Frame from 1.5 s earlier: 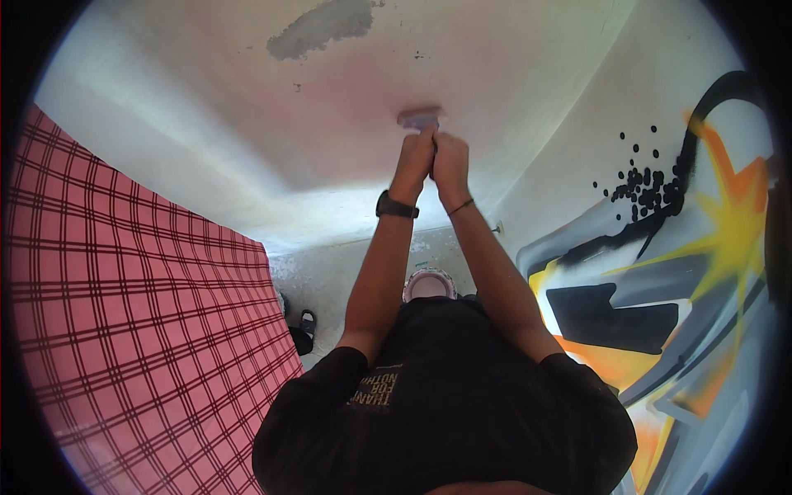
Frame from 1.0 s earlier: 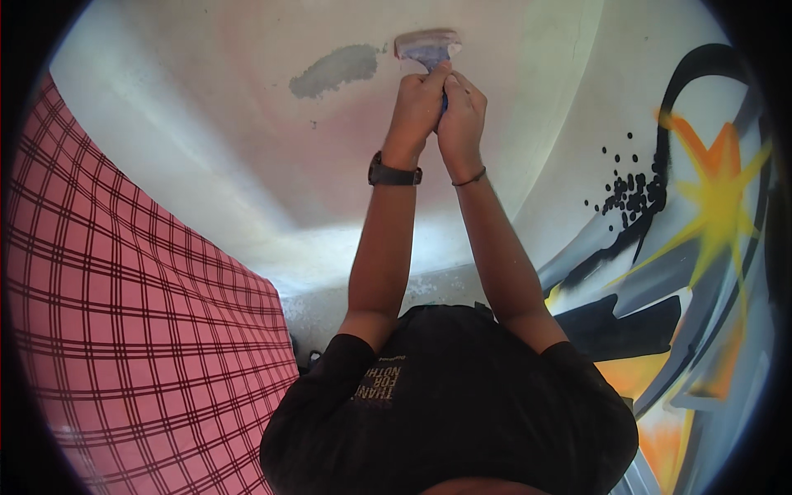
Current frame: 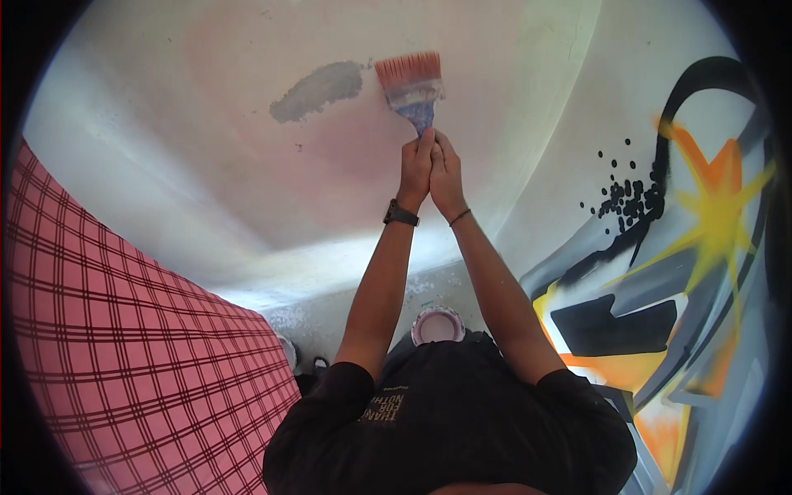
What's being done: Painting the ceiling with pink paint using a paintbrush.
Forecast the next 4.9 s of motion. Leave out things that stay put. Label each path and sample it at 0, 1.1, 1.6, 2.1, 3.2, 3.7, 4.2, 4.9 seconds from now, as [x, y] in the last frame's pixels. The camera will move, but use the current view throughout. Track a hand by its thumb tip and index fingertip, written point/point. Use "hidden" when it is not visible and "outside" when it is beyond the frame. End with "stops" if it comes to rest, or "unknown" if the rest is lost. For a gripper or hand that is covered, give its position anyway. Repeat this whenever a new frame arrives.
wide paintbrush with blue handle: [413, 94] [435, 301] [462, 348] [451, 339] [441, 332] stops
left hand: [428, 132]/[437, 155] [434, 317]/[437, 325] [428, 360]/[432, 368] [420, 361]/[417, 365] [417, 335]/[411, 333] stops
right hand: [438, 145]/[428, 132] [442, 317]/[439, 317] [471, 355]/[471, 356] [458, 345]/[458, 344] [445, 340]/[445, 335] stops

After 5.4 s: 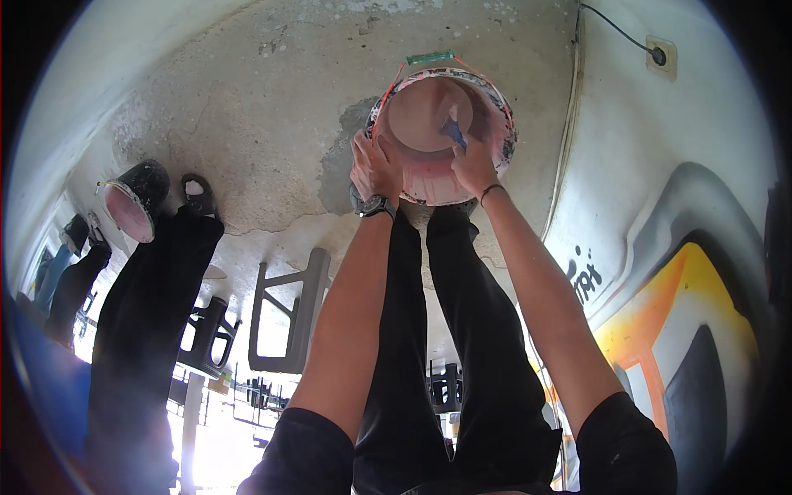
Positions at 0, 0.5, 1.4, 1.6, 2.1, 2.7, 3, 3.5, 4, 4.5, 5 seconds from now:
wide paintbrush with blue handle: [450, 126] [441, 118] [427, 128] [429, 127] [428, 124] [448, 131] [438, 132] [399, 153] [410, 147] stops
left hand: [384, 138]/[365, 131] [442, 138]/[439, 146] [432, 134]/[440, 138] [433, 134]/[443, 139] [430, 133]/[439, 137] [430, 157]/[426, 158] [379, 157]/[353, 156] [374, 135]/[364, 124] [380, 136]/[371, 121] stops
right hand: [456, 143]/[456, 133] [453, 137]/[447, 144] [431, 140]/[429, 143] [430, 139]/[429, 145] [433, 138]/[436, 142] [456, 156]/[462, 148] [455, 162]/[460, 152] [415, 164]/[419, 162] [428, 150]/[426, 151] [429, 158]/[427, 156] [431, 158]/[425, 147]

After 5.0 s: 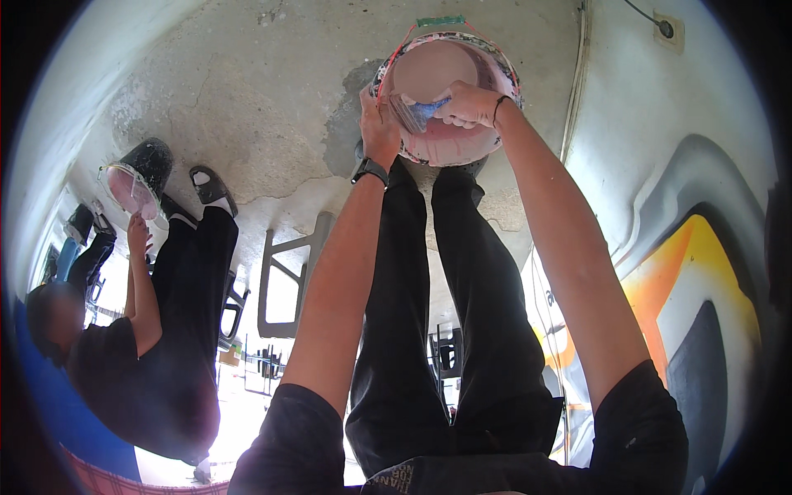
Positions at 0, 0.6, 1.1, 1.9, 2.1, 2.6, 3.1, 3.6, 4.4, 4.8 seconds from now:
wide paintbrush with blue handle: [416, 113] [416, 112] [406, 115] [419, 112] [424, 113] [447, 109] [457, 94] [472, 83] stops
left hand: [383, 94]/[377, 84] [383, 93]/[376, 83] [383, 94]/[375, 84] [382, 94]/[378, 89] [387, 94]/[381, 89] [383, 95]/[378, 88] [379, 97]/[373, 93] [379, 97]/[369, 92] [380, 103]/[365, 95] [379, 103]/[360, 93]
right hand: [437, 118]/[431, 108] [437, 115]/[434, 108] [421, 133]/[423, 125] [454, 114]/[449, 108] [453, 117]/[452, 113] [462, 119]/[458, 126] [449, 101]/[456, 111] [452, 85]/[455, 92] [451, 89]/[453, 88] [449, 87]/[449, 87]

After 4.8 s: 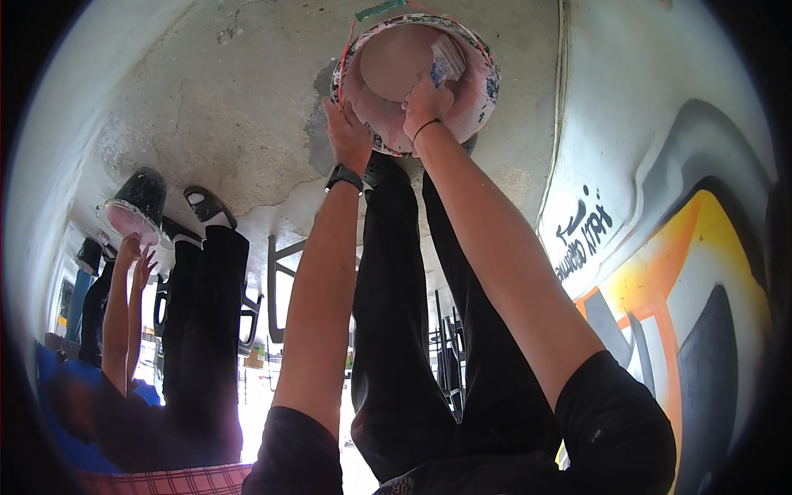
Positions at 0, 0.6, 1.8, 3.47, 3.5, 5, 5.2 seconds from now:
wide paintbrush with blue handle: [443, 64] [437, 75] [433, 86] [436, 107] [430, 110] [392, 72] [398, 69]
left hand: [349, 102]/[329, 95] [350, 102]/[334, 97] [351, 99]/[343, 98] [363, 89]/[350, 85] [357, 94]/[345, 90] stops
right hand: [423, 72]/[425, 72] [418, 87]/[421, 94] [441, 78]/[447, 76] [454, 99]/[456, 96] [446, 104]/[447, 99] [399, 84]/[405, 83] [402, 84]/[405, 87]

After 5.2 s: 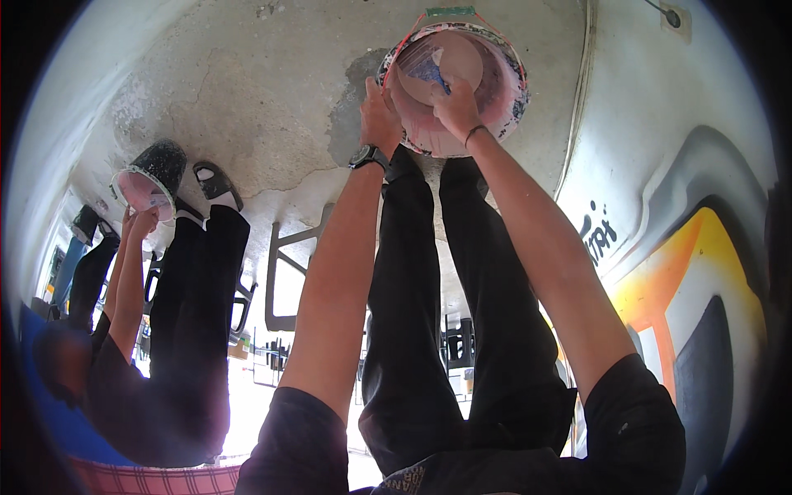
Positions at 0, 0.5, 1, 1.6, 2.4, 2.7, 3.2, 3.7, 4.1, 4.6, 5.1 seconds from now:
wide paintbrush with blue handle: [428, 68] [438, 77] [434, 129] [470, 128] [482, 127] [476, 115] [489, 111] [482, 113] [494, 108] [450, 100] [452, 95]
right hand: [431, 83]/[432, 87] [459, 88]/[459, 94] [464, 130]/[464, 123] [482, 129]/[486, 141] [492, 119]/[495, 125] [496, 116]/[494, 121] [503, 115]/[504, 122] [494, 122]/[497, 118] [489, 122]/[494, 115] [471, 113]/[472, 93] [476, 111]/[475, 100]

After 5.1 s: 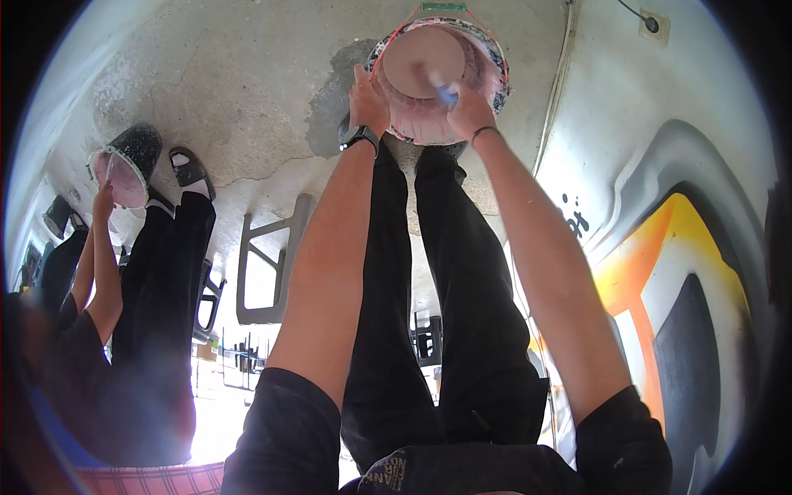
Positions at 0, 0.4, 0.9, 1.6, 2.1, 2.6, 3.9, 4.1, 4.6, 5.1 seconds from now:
wide paintbrush with blue handle: [439, 87] [449, 79] [451, 75] [449, 73] [440, 92] [452, 74] [434, 64] [435, 87] [432, 71] [471, 111]
left hand: [377, 74]/[367, 70] [377, 76]/[367, 70] [379, 74]/[369, 70] [379, 73]/[369, 70] [379, 77]/[373, 75] [379, 75]/[371, 74] [379, 75]/[370, 74] [377, 76]/[368, 77] [379, 76]/[368, 78] [363, 103]/[358, 107]
right hand: [461, 103]/[461, 93] [463, 102]/[458, 86] [466, 90]/[458, 76] [447, 87]/[451, 81] [445, 94]/[449, 88] [448, 94]/[449, 92] [463, 81]/[468, 88] [453, 88]/[458, 94] [454, 93]/[460, 94] [469, 140]/[464, 150]

